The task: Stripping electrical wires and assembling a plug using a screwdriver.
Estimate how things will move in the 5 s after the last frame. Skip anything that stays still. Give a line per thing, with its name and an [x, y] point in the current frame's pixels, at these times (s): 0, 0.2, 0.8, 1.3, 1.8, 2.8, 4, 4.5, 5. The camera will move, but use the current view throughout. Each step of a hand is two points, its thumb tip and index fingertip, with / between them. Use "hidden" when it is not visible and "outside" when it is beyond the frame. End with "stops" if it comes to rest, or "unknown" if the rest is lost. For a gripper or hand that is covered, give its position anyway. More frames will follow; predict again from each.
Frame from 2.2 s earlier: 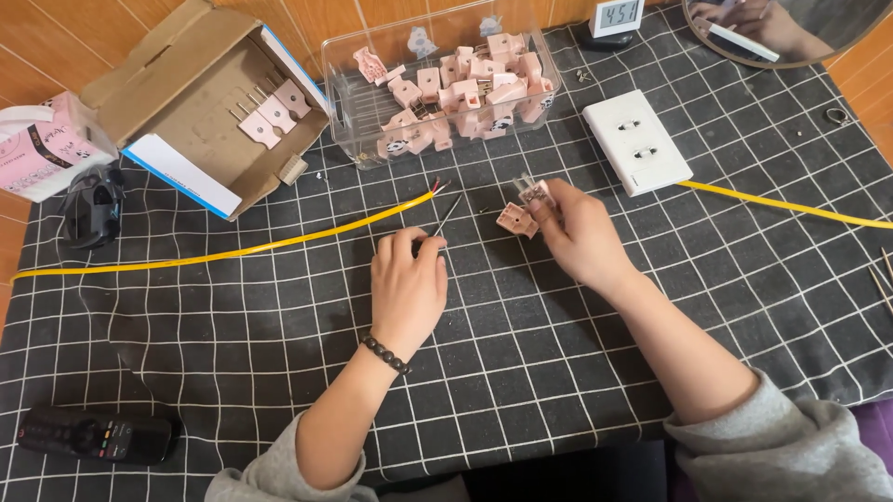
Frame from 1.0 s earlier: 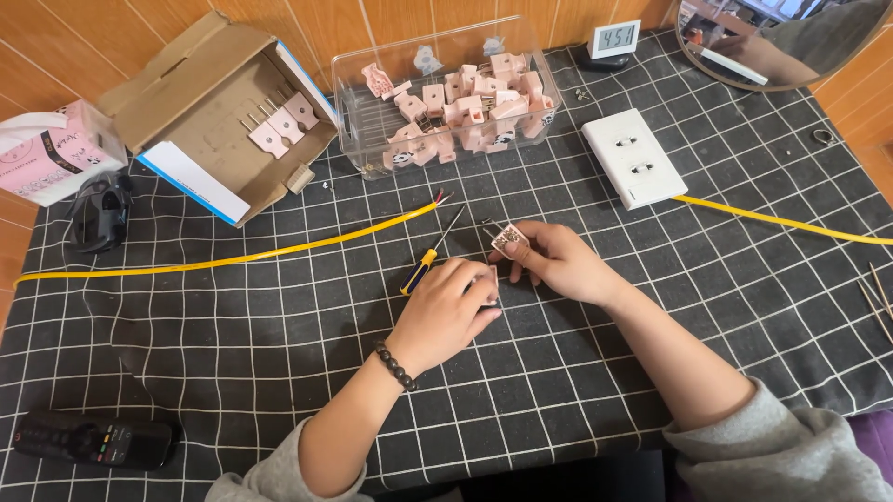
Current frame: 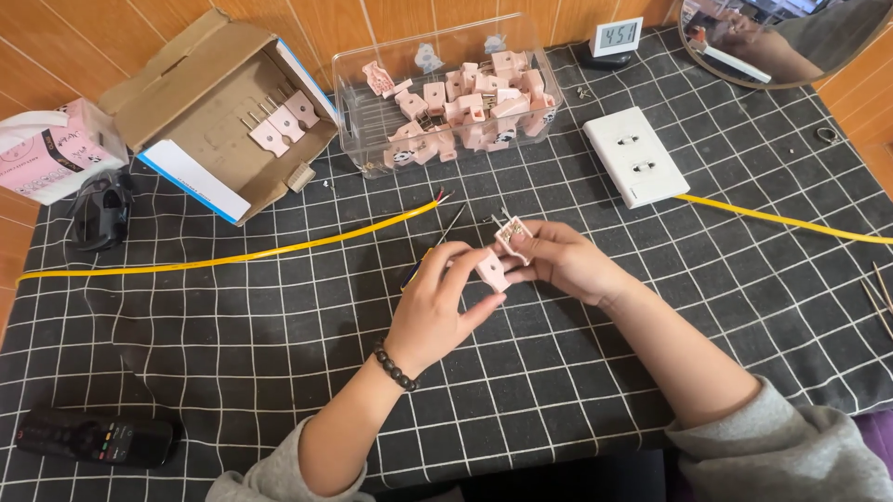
pink plug body with prongs: [513, 236] [516, 235] [508, 236] [501, 254] [499, 256] [490, 252] [578, 183] [526, 216] [500, 232]
pink plug cover: [491, 271] [487, 266] [488, 261] [492, 262] [491, 263] [488, 254] [575, 187] [523, 222] [499, 237]
left hand: [499, 294]/[486, 255] [489, 285]/[478, 247] [485, 282]/[480, 241] [491, 283]/[486, 243] [492, 289]/[484, 245] [444, 272]/[449, 251] [465, 275]/[465, 263] [477, 285]/[478, 275] [474, 274]/[482, 265]
right hand: [508, 233]/[492, 246] [513, 230]/[497, 244] [502, 236]/[489, 239] [501, 238]/[481, 263] [500, 248]/[471, 254] [488, 261]/[482, 242] [575, 181]/[559, 185] [514, 225]/[520, 222] [493, 255]/[497, 237]

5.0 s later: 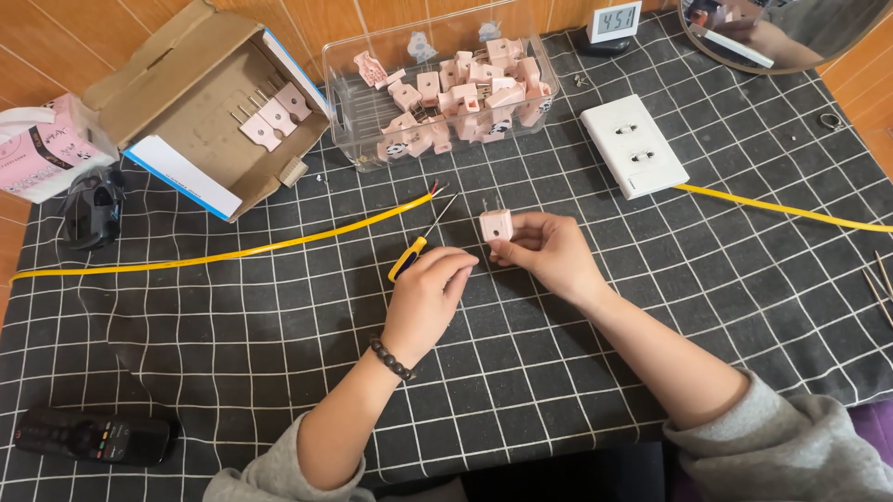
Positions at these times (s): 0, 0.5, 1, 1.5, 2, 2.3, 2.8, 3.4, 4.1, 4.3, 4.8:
yellow and blue screwdriver: [420, 243] [420, 243] [420, 243] [420, 243] [420, 243] [420, 243] [436, 236] [447, 241] [453, 250] stops
pink plug body with prongs: [495, 224] [481, 250] [482, 250] [484, 248] [478, 255] [494, 225] [518, 195] stops
pink plug cover: [495, 230] [475, 253] [475, 252] [475, 251] [472, 260] [495, 231] [518, 200] [523, 195] [518, 199] stops
left hand: [469, 268]/[478, 258] [469, 264]/[476, 249] [474, 268]/[472, 257] [473, 265]/[470, 261] [479, 264]/[467, 245] [456, 252]/[442, 221] [422, 253]/[421, 227] [441, 251]/[435, 233] [451, 258]/[445, 247] [451, 255]/[444, 245] [456, 263]/[468, 260]
right hand: [488, 249]/[492, 230] [475, 278]/[477, 256] [476, 278]/[481, 253] [479, 274]/[483, 252] [476, 286]/[471, 264] [494, 250]/[490, 235] [512, 211]/[513, 206] [515, 206]/[518, 198] [514, 215]/[517, 202] [511, 218]/[519, 201] [517, 220]/[526, 202]

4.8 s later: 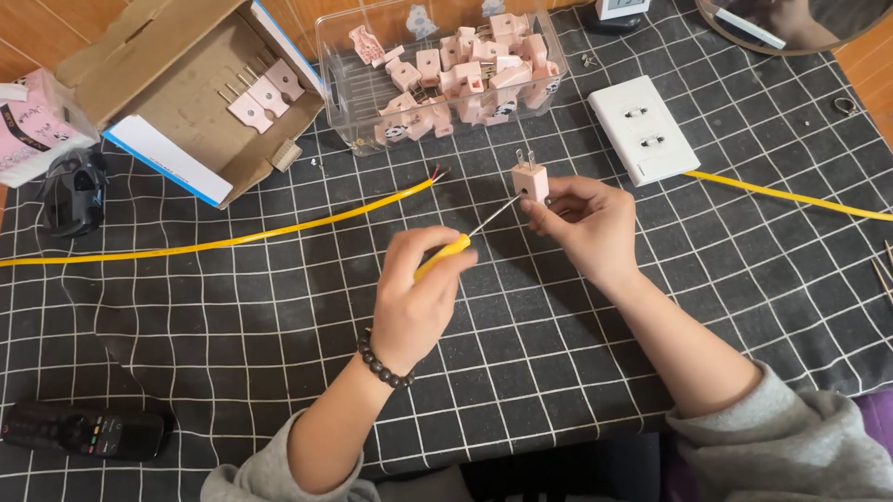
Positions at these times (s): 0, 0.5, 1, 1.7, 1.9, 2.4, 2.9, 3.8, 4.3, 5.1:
pink plug body with prongs: [532, 181] [528, 187] [532, 181] [526, 187] [527, 186] [525, 188] [524, 188] [527, 186] [518, 198] [522, 193]
pink plug cover: [525, 187] [520, 191] [525, 187] [519, 191] [519, 190] [518, 192] [517, 192] [519, 190] [510, 202] [515, 197]
left hand: [461, 253]/[474, 250] [449, 245]/[440, 211] [463, 252]/[461, 230] [444, 239]/[440, 226] [457, 250]/[469, 244] [450, 243]/[443, 214] [451, 244]/[450, 228] [452, 241]/[441, 211] [465, 246]/[469, 232] [454, 242]/[454, 217]

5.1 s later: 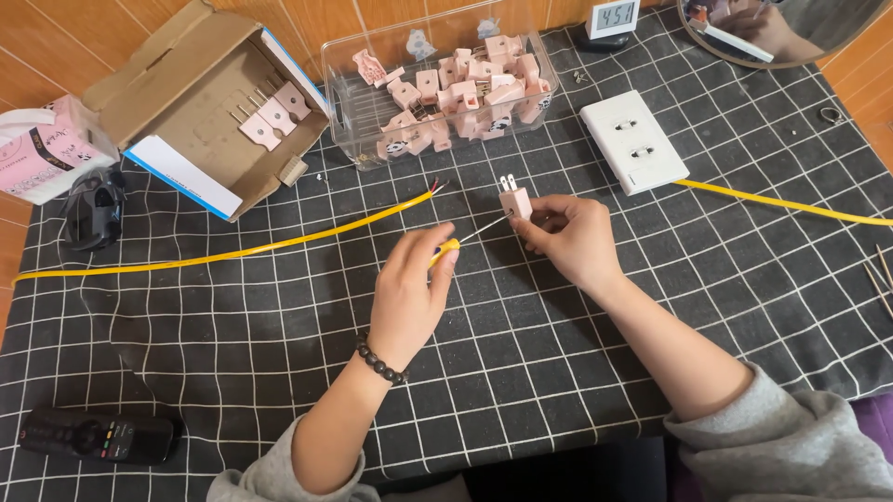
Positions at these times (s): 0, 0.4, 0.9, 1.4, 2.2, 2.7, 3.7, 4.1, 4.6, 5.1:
pink plug body with prongs: [518, 204] [521, 200] [516, 207] [521, 204] [519, 202] [519, 200] [519, 199] [519, 199] [517, 204] [537, 177]
pink plug cover: [511, 208] [514, 204] [509, 211] [514, 208] [512, 206] [512, 204] [512, 203] [512, 203] [510, 208] [537, 183]
left hand: [452, 251]/[452, 227] [456, 254]/[454, 240] [448, 256]/[465, 244] [451, 252]/[450, 240] [458, 256]/[454, 233] [461, 258]/[454, 237] [458, 253]/[453, 238] [462, 255]/[455, 239] [446, 253]/[462, 247] [464, 260]/[468, 240]
right hand: [515, 225]/[523, 210] [517, 219]/[526, 207] [512, 223]/[522, 215] [516, 220]/[525, 211] [515, 222]/[523, 211] [514, 224]/[524, 207] [517, 221]/[524, 207] [516, 222]/[524, 203] [516, 226]/[522, 210] [537, 195]/[532, 183]

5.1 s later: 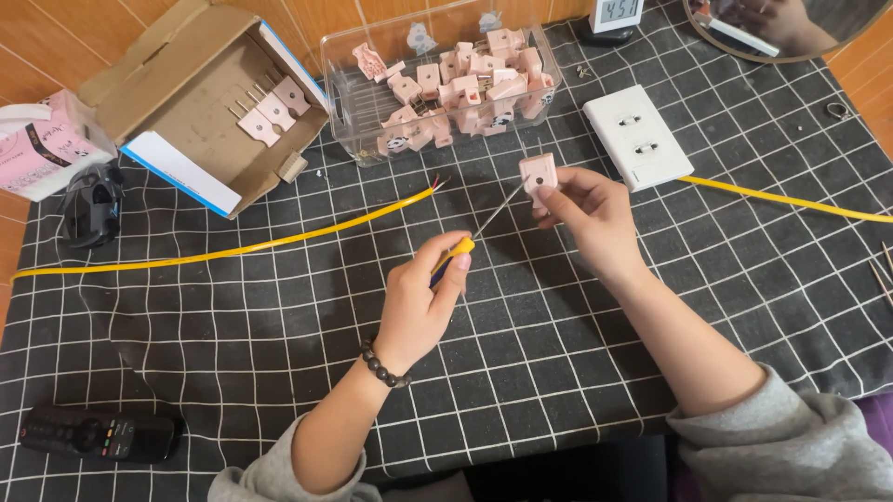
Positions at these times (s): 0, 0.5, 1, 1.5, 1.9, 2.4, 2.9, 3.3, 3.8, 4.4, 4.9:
yellow and blue screwdriver: [466, 244] [471, 253] [460, 254] [465, 255] [458, 257] [471, 253] [479, 267] [480, 270] [460, 260] [467, 266] [465, 281]
pink plug body with prongs: [539, 173] [532, 177] [527, 189] [524, 201] [519, 212] [545, 178] [539, 179] [533, 189] [533, 209] stops
pink plug cover: [539, 179] [532, 184] [523, 196] [517, 206] [513, 216] [541, 185] [541, 186] [529, 195] [527, 214] [527, 208] [529, 215]
left hand: [465, 257]/[469, 236] [455, 258]/[484, 259] [444, 248]/[478, 259] [464, 264]/[473, 240] [461, 269]/[469, 248] [477, 269]/[473, 237] [470, 264]/[507, 276] [471, 265]/[510, 283] [467, 266]/[478, 253] [481, 277]/[482, 249] [461, 266]/[492, 255]
right hand: [538, 191]/[534, 179] [534, 198]/[528, 183] [526, 211]/[532, 188] [526, 222]/[532, 206] [525, 233]/[526, 216] [536, 197]/[543, 174] [530, 201]/[533, 185] [520, 215]/[531, 188] [523, 228]/[538, 208] [526, 220]/[540, 201] [526, 229]/[539, 205]

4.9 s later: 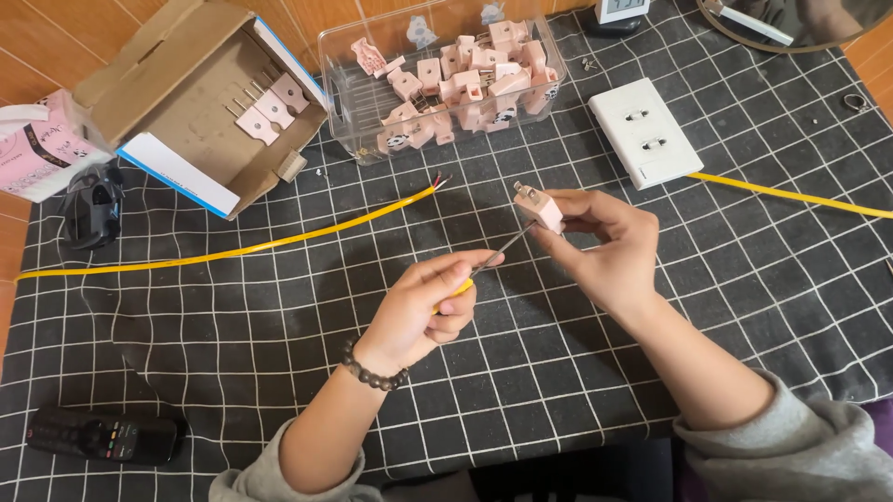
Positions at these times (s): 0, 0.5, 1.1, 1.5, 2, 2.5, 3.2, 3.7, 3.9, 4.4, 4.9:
yellow and blue screwdriver: [469, 282] [461, 270] [453, 243] [452, 234] [455, 239] [471, 252] [474, 254] [476, 258] [469, 264] [469, 256] [484, 232]
pink plug body with prongs: [540, 208] [528, 210] [546, 184] [556, 177] [547, 180] [547, 174] [542, 188] [528, 216] [532, 197] [534, 195] [491, 259]
pink plug cover: [534, 215] [521, 216] [542, 189] [550, 182] [546, 186] [547, 181] [536, 194] [524, 222] [527, 203] [529, 201] [489, 264]
left hand: [464, 267]/[497, 255] [474, 271]/[474, 248] [440, 243]/[449, 239] [453, 247]/[450, 232] [451, 248]/[457, 236] [470, 264]/[484, 258] [463, 256]/[487, 258] [471, 273]/[477, 252] [467, 256]/[488, 249] [476, 262]/[478, 239] [486, 272]/[489, 249]
right hand: [531, 229]/[545, 204] [523, 233]/[536, 210] [533, 207]/[549, 185] [538, 197]/[555, 180] [532, 197]/[541, 184] [533, 199]/[541, 179] [531, 209]/[548, 184] [533, 235]/[532, 216] [527, 220]/[539, 196] [526, 217]/[539, 193] [491, 272]/[483, 249]

